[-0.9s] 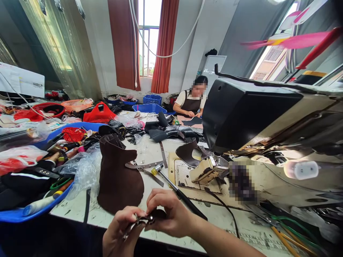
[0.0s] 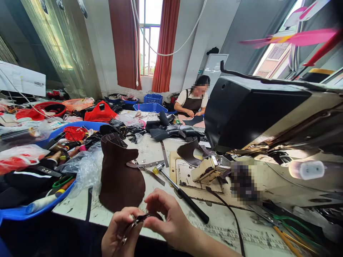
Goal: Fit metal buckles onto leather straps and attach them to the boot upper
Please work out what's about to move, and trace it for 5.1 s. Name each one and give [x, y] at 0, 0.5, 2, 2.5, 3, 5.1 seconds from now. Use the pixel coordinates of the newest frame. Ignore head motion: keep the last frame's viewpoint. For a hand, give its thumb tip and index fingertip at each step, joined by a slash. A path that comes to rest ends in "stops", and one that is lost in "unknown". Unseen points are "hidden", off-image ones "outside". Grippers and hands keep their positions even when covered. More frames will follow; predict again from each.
dark brown leather strap with metal studs: [135, 222] [138, 226] [148, 208] [148, 202] [147, 197] hidden
right hand: [143, 222]/[145, 211] [148, 214]/[150, 220] [140, 214]/[146, 206] unknown

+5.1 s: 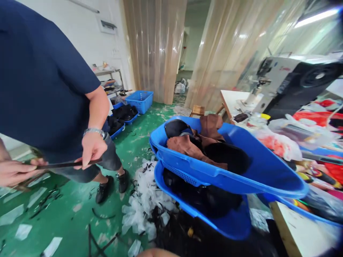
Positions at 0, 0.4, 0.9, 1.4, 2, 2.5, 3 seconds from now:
dark brown leather strap with metal studs: hidden hidden hidden outside outside [175, 196] [160, 175]

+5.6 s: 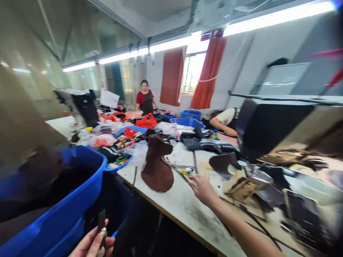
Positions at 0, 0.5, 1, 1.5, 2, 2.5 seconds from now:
dark brown leather strap with metal studs: hidden [149, 184] [164, 176] [161, 179] [164, 177] [163, 177]
mallet with yellow tip and black handle: [194, 178] [194, 165] [177, 154] [170, 159] [166, 160] [194, 172]
right hand: [189, 182]/[187, 180] [198, 178]/[195, 176] [185, 178]/[178, 172] [179, 183]/[171, 173] [174, 185]/[165, 175] [194, 195]/[186, 190]

